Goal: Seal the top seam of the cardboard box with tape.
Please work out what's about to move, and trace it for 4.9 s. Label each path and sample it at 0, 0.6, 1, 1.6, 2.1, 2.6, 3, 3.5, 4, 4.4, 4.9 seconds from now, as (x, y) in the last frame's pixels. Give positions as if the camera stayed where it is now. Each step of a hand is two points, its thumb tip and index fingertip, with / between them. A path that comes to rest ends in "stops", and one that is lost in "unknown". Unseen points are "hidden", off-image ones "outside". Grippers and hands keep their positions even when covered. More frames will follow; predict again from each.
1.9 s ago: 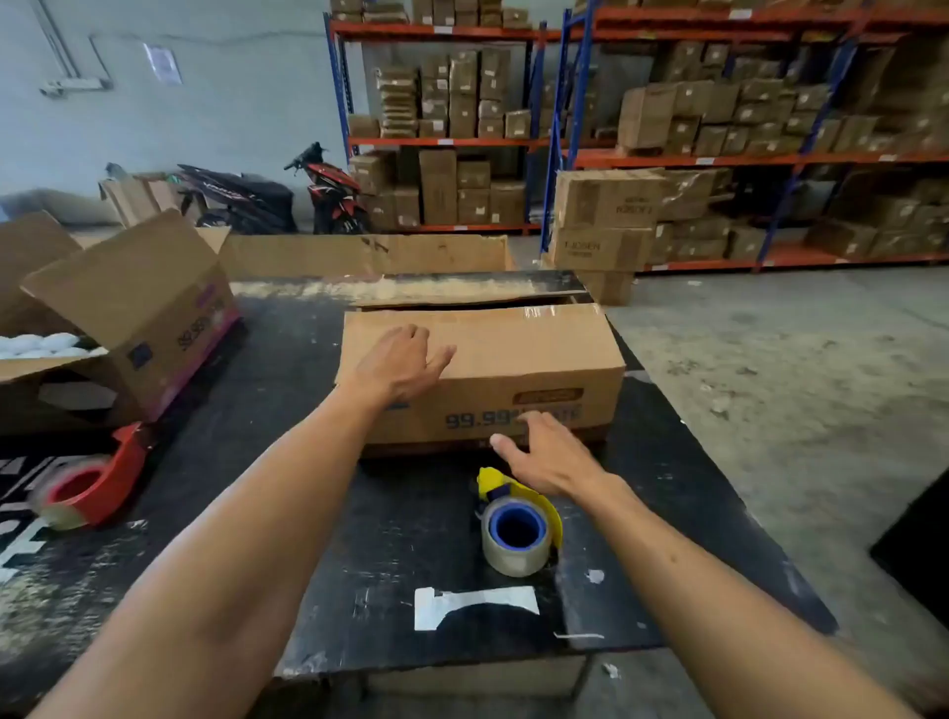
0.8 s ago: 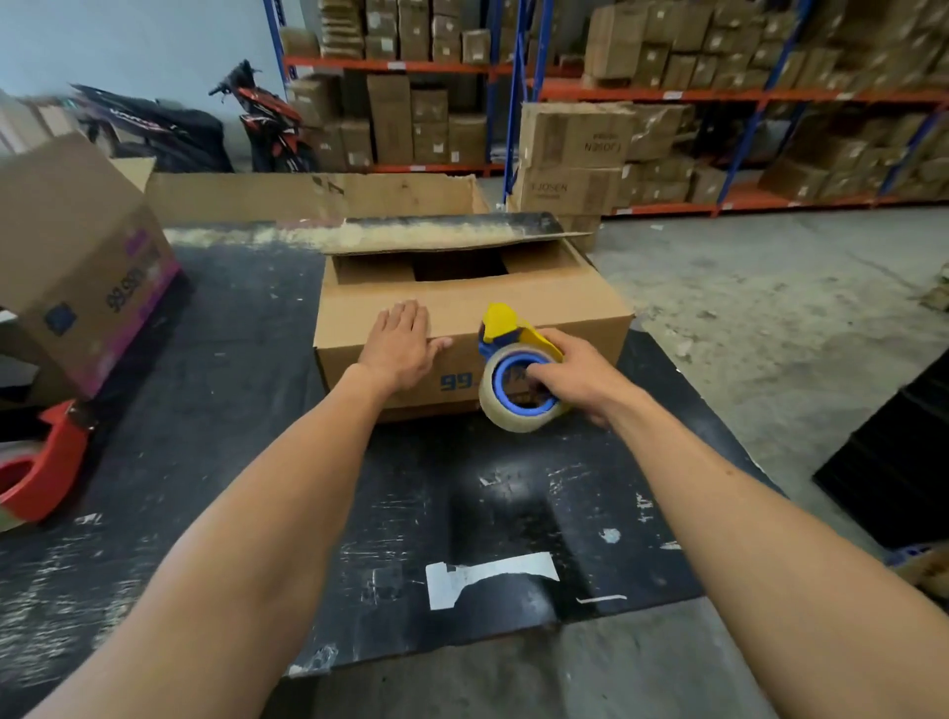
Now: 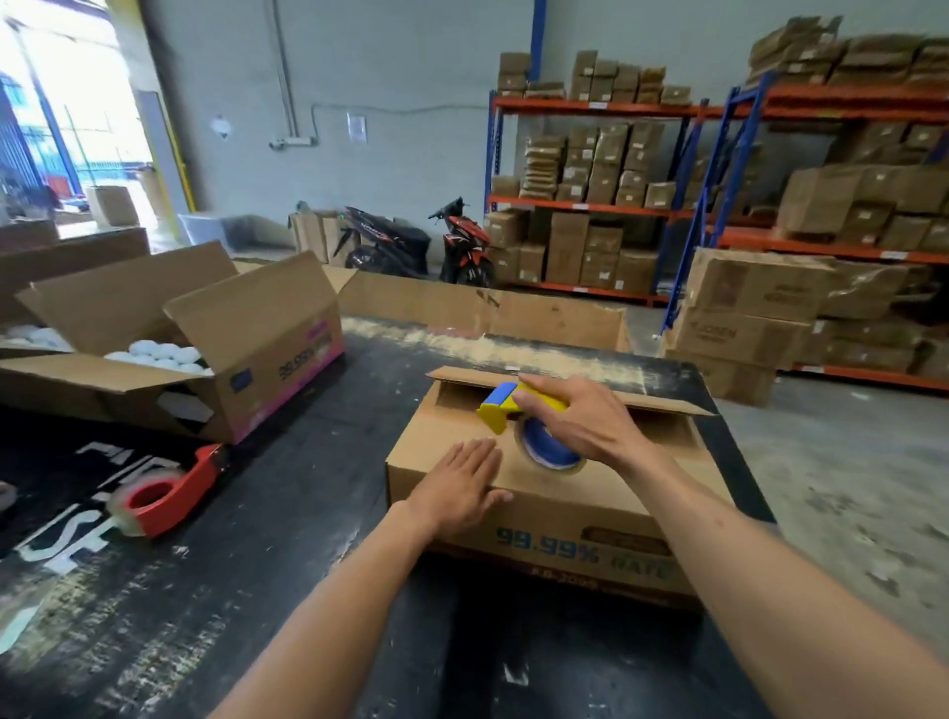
yellow and blue tape dispenser: (537, 424) (517, 368) (493, 348) (480, 357) (476, 359) (463, 367) (474, 369) (501, 380) (500, 388) stops
left hand: (507, 487)/(496, 442) (464, 395)/(464, 386) (447, 375)/(441, 365) (438, 348)/(449, 374) (444, 351)/(453, 369) (424, 390)/(429, 390) (428, 377)/(433, 397) (430, 391)/(422, 401) (429, 396)/(421, 407) (452, 382)/(443, 377) (453, 396)/(447, 383)
right hand: (517, 388)/(520, 370) (509, 346)/(519, 330) (493, 325)/(501, 316) (481, 343)/(481, 330) (478, 347)/(478, 333) (455, 355)/(456, 342) (460, 361)/(460, 350) (485, 376)/(482, 360) (481, 384)/(477, 370) stops

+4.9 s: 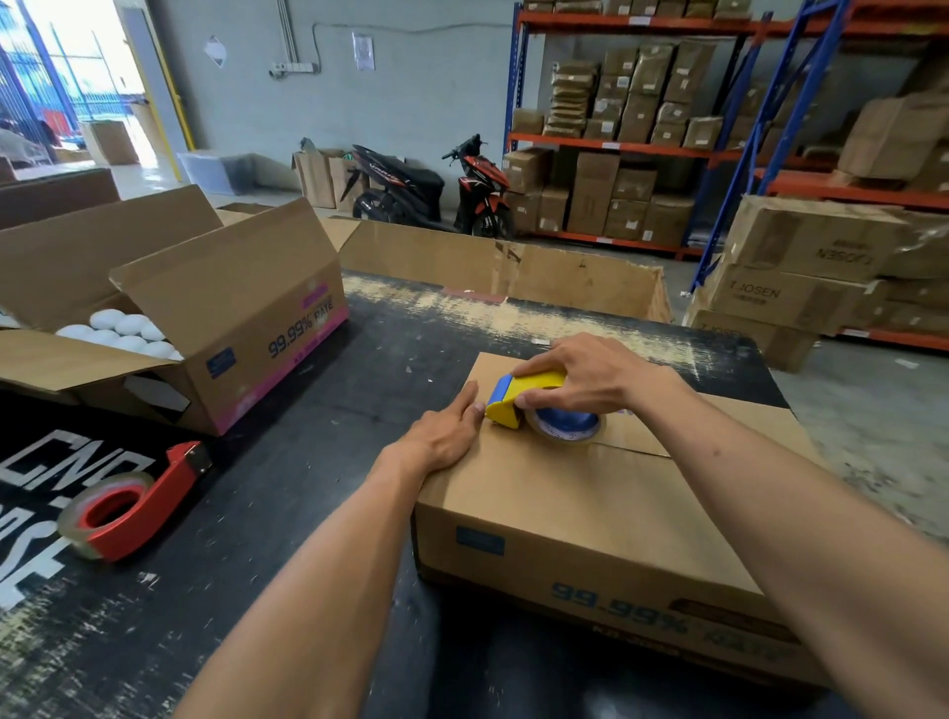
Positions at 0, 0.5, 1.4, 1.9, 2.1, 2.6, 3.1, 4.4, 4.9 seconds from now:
yellow and blue tape dispenser: (547, 405) (618, 423) (757, 453) (753, 456) (751, 457) (748, 453) (808, 467) (785, 474) (831, 488)
brown Glodway cardboard box: (617, 510) (617, 510) (617, 510) (617, 510) (617, 510) (611, 505) (603, 501) (529, 472) (523, 474)
left hand: (481, 399)/(472, 378) (480, 399)/(473, 378) (492, 403)/(482, 379) (575, 448)/(556, 405) (627, 473)/(611, 427) (626, 472)/(627, 433) (624, 471)/(624, 432) (664, 480)/(673, 441) (662, 482)/(672, 445)
right hand: (515, 394)/(511, 367) (598, 410)/(582, 377) (745, 442)/(697, 403) (748, 446)/(692, 406) (744, 446)/(692, 407) (724, 445)/(686, 411) (788, 454)/(745, 418) (764, 459)/(733, 422) (808, 468)/(770, 430)

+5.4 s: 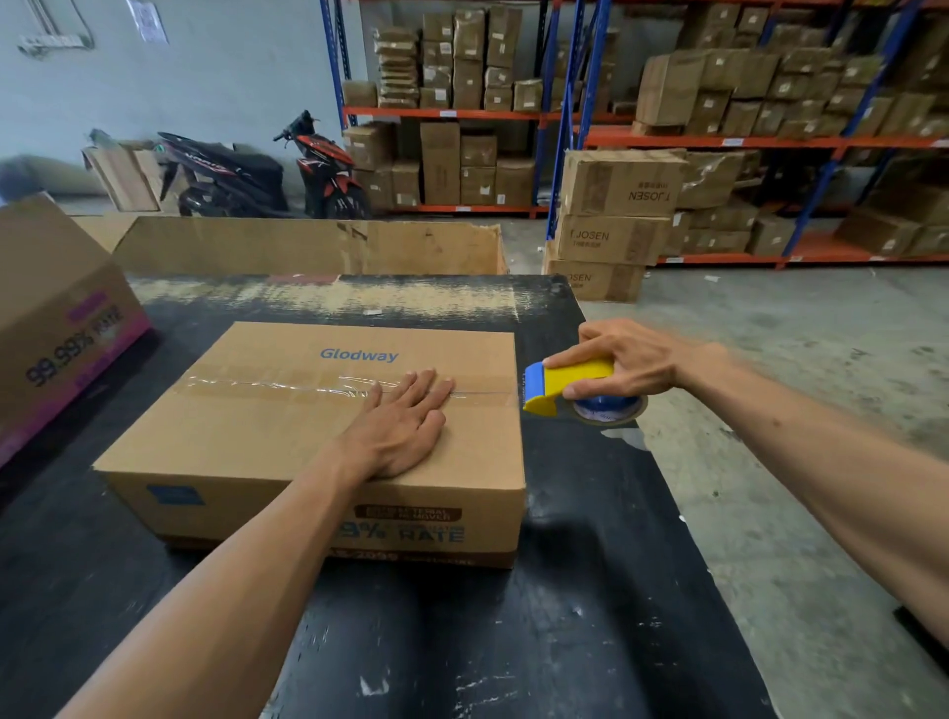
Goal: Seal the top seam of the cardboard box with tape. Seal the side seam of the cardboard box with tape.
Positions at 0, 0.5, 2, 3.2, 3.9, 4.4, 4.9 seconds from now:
yellow and blue tape dispenser: (584, 390) (592, 415) (564, 362) (578, 401) (543, 399) (540, 406) (544, 421)
left hand: (437, 409)/(448, 374) (516, 410)/(525, 377) (513, 342)/(518, 350) (472, 327)/(469, 331) (506, 326)/(497, 325) (523, 349)/(531, 353) (522, 351)/(519, 361)
right hand: (564, 388)/(541, 359) (579, 435)/(555, 401) (558, 362)/(565, 307) (563, 376)/(575, 336) (537, 352)/(551, 377) (528, 353)/(554, 387) (532, 362)/(554, 397)

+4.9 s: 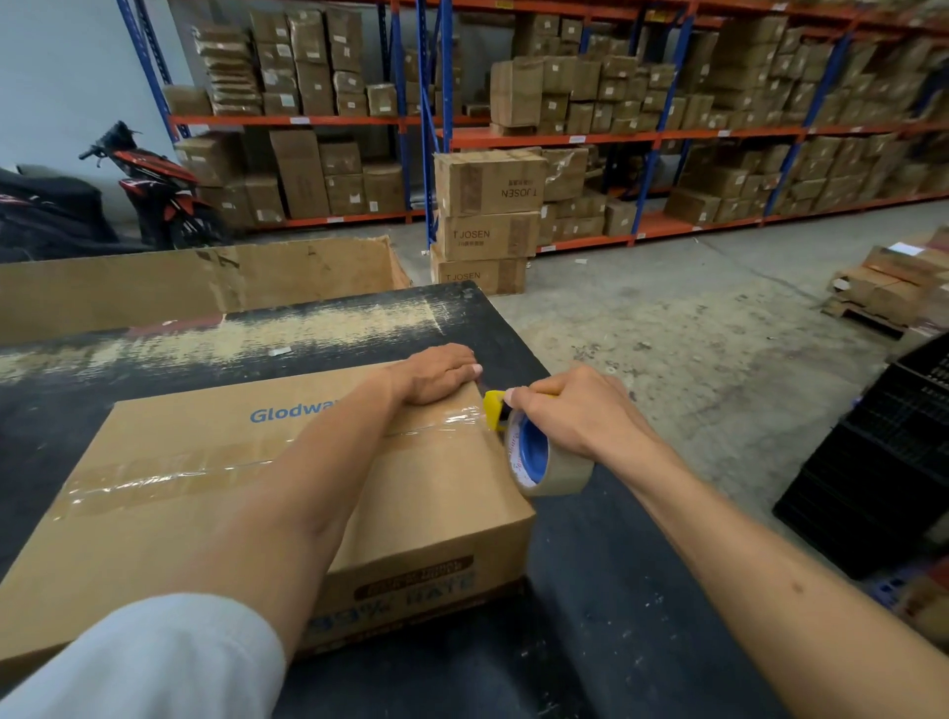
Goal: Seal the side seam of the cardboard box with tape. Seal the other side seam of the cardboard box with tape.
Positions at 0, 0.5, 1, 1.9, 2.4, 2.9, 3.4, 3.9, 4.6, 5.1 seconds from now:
yellow and blue tape dispenser: (535, 442) (567, 500) (561, 545) (572, 610) (553, 622) (607, 634) (643, 584) (662, 481) (602, 427) (455, 418)
brown Glodway cardboard box: (274, 507) (274, 507) (274, 507) (274, 507) (274, 507) (274, 507) (274, 507) (274, 507) (274, 507) (309, 507)
left hand: (476, 369)/(471, 379) (479, 367)/(471, 367) (481, 393)/(483, 369) (485, 407)/(495, 404) (485, 406)/(491, 397) (488, 407)/(492, 399) (517, 425)/(490, 435) (527, 532)/(512, 517) (529, 491)/(528, 435) (238, 494)/(198, 454)
right hand: (514, 385)/(536, 414) (545, 446)/(561, 467) (538, 485)/(561, 459) (556, 556)/(580, 517) (536, 578)/(560, 536) (548, 578)/(582, 574) (602, 514)/(623, 541) (633, 415)/(656, 451) (572, 354)/(594, 394) (416, 355)/(444, 384)

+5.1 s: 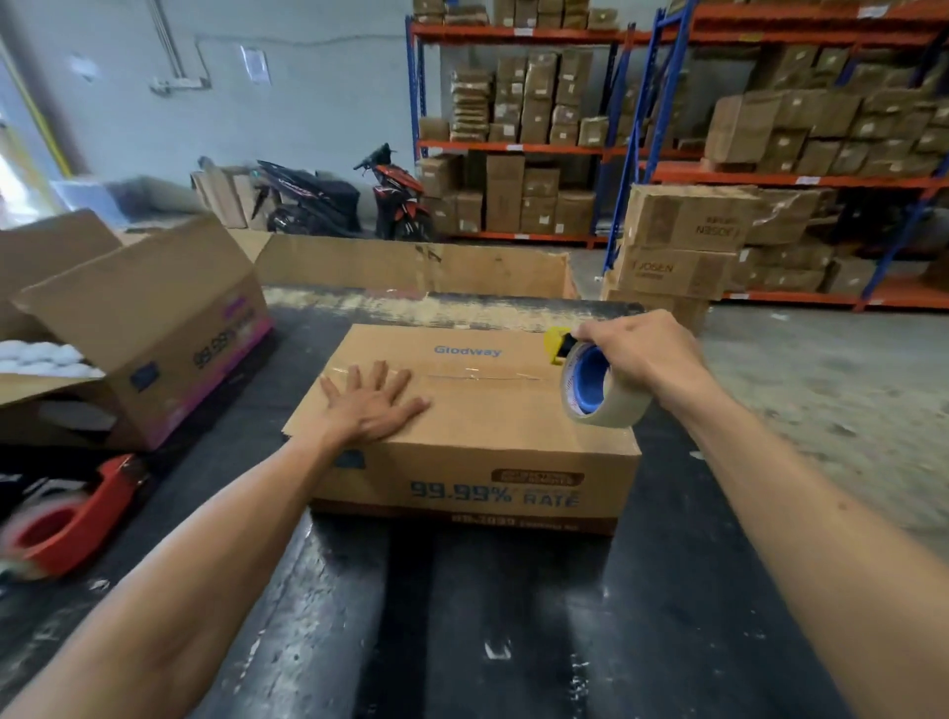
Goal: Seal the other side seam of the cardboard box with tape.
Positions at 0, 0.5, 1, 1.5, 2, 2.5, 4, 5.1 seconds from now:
yellow and blue tape dispenser: (596, 377) (577, 367) (542, 382) (488, 388) (472, 381) (457, 406) (440, 444) (444, 509)
brown Glodway cardboard box: (467, 424) (545, 440) (603, 464) (600, 475) stops
left hand: (427, 398)/(406, 368) (509, 416)/(472, 387) (477, 430)/(458, 402) (416, 356)/(434, 385) (449, 380)/(453, 384) (415, 367)/(415, 371) (443, 363)/(465, 373) (458, 361)/(446, 378)
right hand: (579, 320)/(594, 351) (558, 313)/(569, 340) (526, 344)/(532, 355) (466, 371)/(484, 335) (458, 394)/(473, 343) (431, 379)/(461, 353) (419, 403)/(446, 398) (423, 460)/(459, 454)

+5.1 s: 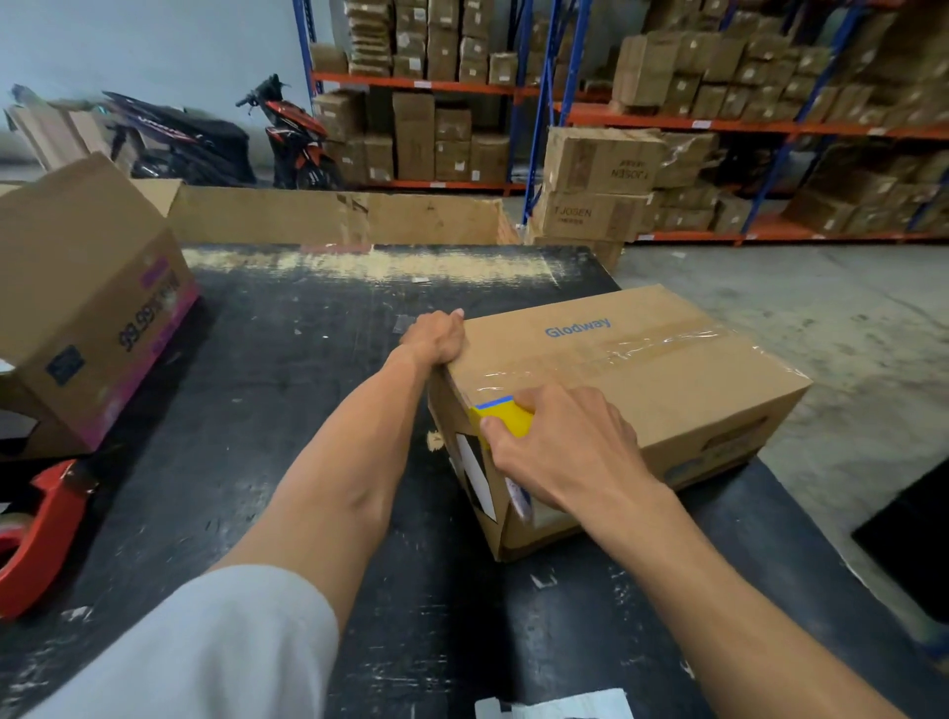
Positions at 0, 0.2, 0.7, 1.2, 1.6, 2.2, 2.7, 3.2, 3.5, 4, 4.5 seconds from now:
yellow and blue tape dispenser: (516, 455) (523, 451) (525, 464) (564, 541) (570, 570) (596, 557) (679, 462) (659, 412) (625, 394) (569, 380) (600, 387)
left hand: (459, 311)/(441, 330) (478, 325)/(452, 322) (490, 379)/(466, 344) (490, 378)/(465, 346) (492, 379)/(467, 348) (506, 389)/(470, 355) (530, 406)/(474, 386) (481, 394)/(441, 369) (455, 347)/(423, 323) (439, 321)/(418, 317) (498, 402)/(454, 359)
right hand: (492, 409)/(514, 400) (508, 408)/(525, 405) (511, 410)/(526, 407) (537, 506)/(551, 474) (544, 548)/(565, 507) (570, 535)/(592, 511) (642, 397)/(656, 426) (649, 355)/(637, 379) (615, 334)/(604, 354) (561, 329)/(551, 341) (600, 331)/(592, 362)

